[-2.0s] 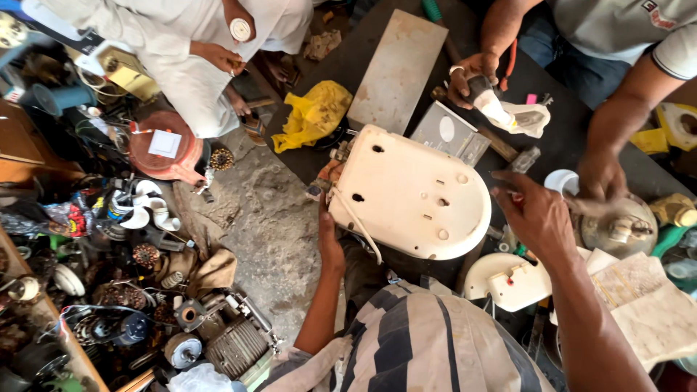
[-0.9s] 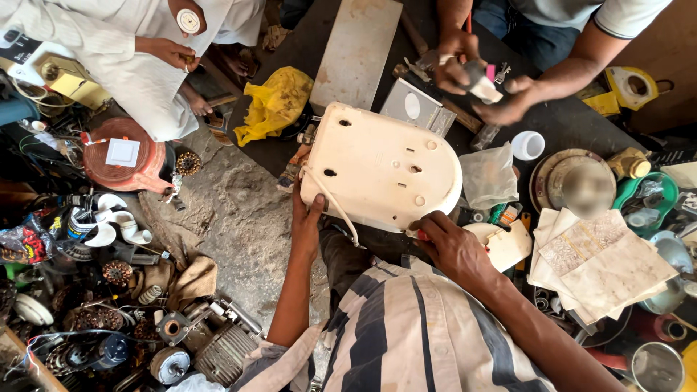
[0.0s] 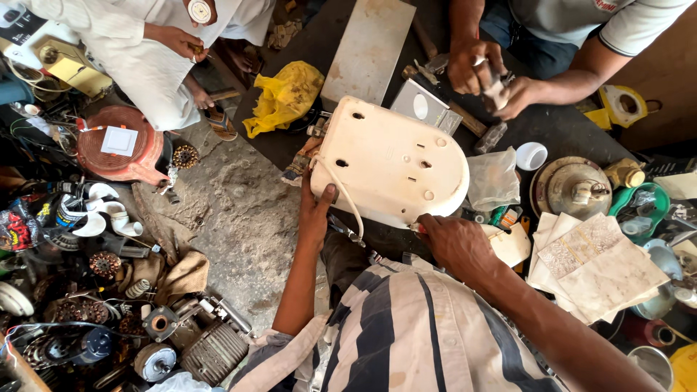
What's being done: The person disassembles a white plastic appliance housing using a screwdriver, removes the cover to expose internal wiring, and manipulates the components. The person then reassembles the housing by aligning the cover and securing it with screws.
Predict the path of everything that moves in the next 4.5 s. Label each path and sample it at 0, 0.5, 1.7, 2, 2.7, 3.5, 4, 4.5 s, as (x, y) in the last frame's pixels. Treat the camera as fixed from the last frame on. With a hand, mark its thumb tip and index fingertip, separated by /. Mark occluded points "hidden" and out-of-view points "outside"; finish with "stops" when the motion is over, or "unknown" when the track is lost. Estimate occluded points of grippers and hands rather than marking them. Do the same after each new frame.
white plastic appliance housing: (390, 163) (390, 161) (392, 175) (391, 177) (405, 172) stops
left hand: (332, 185)/(308, 169) (333, 184)/(309, 168) (397, 243)/(388, 182) (397, 239)/(385, 183) (391, 231)/(408, 177) (397, 231)/(414, 178) (387, 234)/(410, 178) (385, 234)/(409, 178)
right hand: (420, 233)/(431, 228) (422, 234)/(428, 225) (413, 251)/(414, 237) (408, 257)/(392, 249) (427, 249)/(421, 233) (412, 252)/(407, 227) (430, 241)/(424, 228) (433, 241)/(428, 235)

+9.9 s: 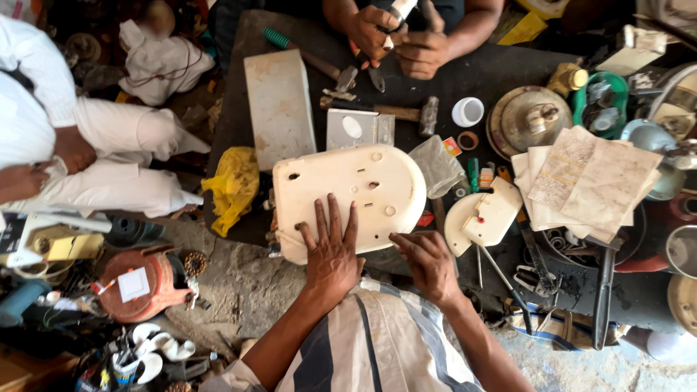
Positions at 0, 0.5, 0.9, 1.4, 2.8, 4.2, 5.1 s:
right hand: (404, 255)/(393, 235) (401, 253)/(394, 232) (398, 254)/(389, 235) (399, 253)/(391, 232) (397, 250)/(386, 232) (409, 246)/(400, 235) (396, 240)/(392, 243)

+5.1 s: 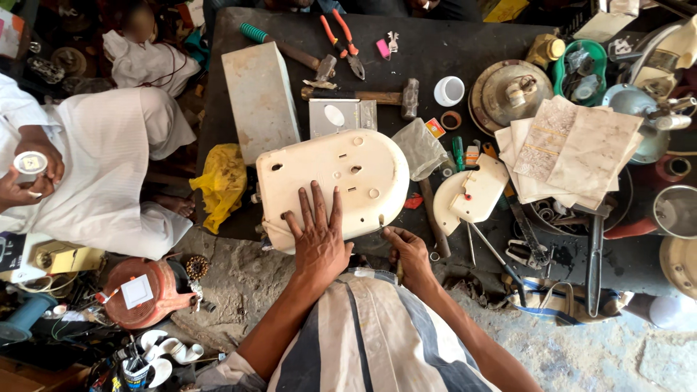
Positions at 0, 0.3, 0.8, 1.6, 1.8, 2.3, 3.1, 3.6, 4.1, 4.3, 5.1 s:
red-handled screwdriver: (390, 246) (392, 248) (399, 265) (402, 266) (394, 257) (389, 257) (386, 253) (388, 237) (386, 234) (384, 234) (384, 223)
left hand: (352, 247)/(333, 189) (352, 245)/(334, 190) (353, 246)/(334, 190) (352, 245)/(332, 187) (353, 244)/(333, 186) (353, 245)/(333, 186) (377, 232)/(372, 173) (382, 230)/(379, 171) (382, 230)/(382, 173) stops
right hand: (387, 231)/(384, 234) (384, 230)/(382, 232) (399, 238)/(389, 232) (398, 255)/(391, 246) (388, 246)/(383, 237) (385, 246)/(383, 238) (382, 243)/(381, 232) (387, 239)/(385, 232) (387, 238)/(386, 229) (387, 234)/(381, 233) (384, 222)/(384, 234)

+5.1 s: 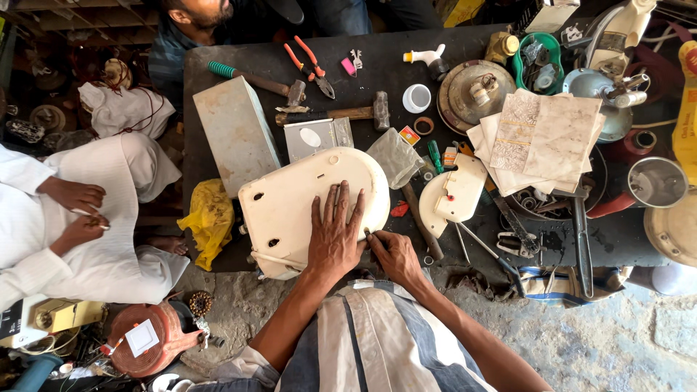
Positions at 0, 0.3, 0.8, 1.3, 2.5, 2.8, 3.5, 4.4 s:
white plastic appliance housing: (313, 210) (313, 210) (314, 210) (314, 211) (318, 210) (327, 208) (335, 206) (320, 205)
red-handled screwdriver: (370, 236) (370, 236) hidden hidden (413, 258) (417, 273) (423, 252) (411, 198)
left hand: (364, 241)/(360, 190) (367, 241)/(365, 196) (364, 242)/(385, 221) (372, 245)/(390, 223) (352, 256)/(352, 199) (336, 269)/(320, 207) (326, 256)/(265, 229) (314, 269)/(270, 259)
right hand: (370, 236)/(373, 247) (370, 236)/(372, 244) (373, 240)/(376, 243) (375, 239)/(375, 237) (412, 258)/(410, 257) (415, 271)/(416, 268) (403, 239)/(410, 208) (414, 201)/(387, 188)

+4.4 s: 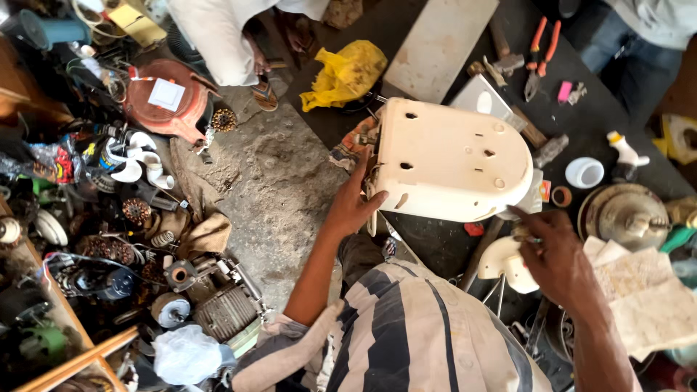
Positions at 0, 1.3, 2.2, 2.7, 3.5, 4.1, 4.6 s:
right hand: (522, 242)/(514, 208) (404, 206)/(407, 198) (399, 211)/(413, 204) (398, 211)/(412, 203) (409, 207)/(404, 198) (408, 209)/(393, 197) (397, 211)/(411, 193)

